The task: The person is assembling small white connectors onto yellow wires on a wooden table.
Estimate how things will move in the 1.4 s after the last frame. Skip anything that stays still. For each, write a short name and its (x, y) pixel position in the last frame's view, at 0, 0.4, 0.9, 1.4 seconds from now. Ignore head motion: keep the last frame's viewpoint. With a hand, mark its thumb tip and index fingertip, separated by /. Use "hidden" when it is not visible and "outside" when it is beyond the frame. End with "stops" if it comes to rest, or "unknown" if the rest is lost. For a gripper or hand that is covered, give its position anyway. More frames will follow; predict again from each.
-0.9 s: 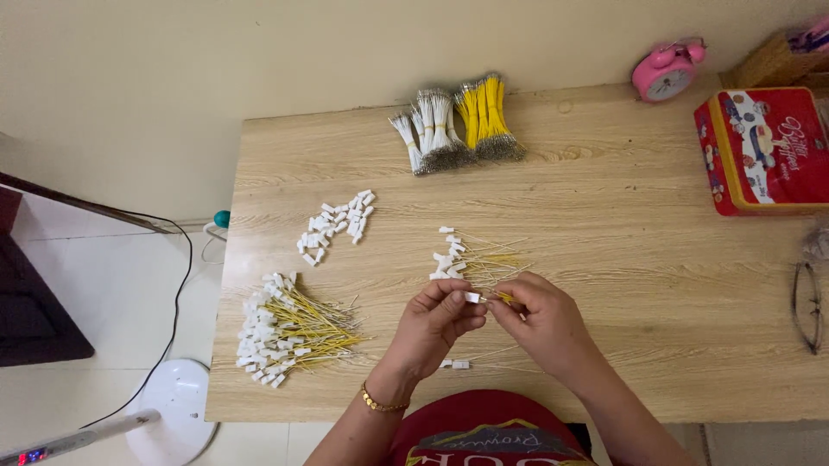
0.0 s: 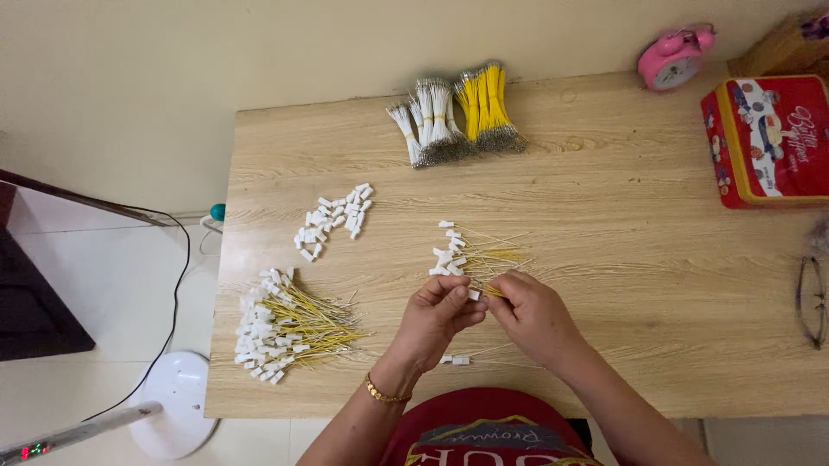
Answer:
white connector with wire: (474, 295) (475, 288) (459, 269) hidden
small bunch of yellow wires: (495, 291) (500, 287) (538, 266) (506, 299)
left hand: (461, 289)/(464, 282) (464, 287)/(465, 281) (457, 270)/(461, 261) (437, 361)/(434, 353)
right hand: (490, 298)/(490, 300) (490, 290)/(493, 300) (531, 262)/(524, 264) (498, 307)/(497, 306)

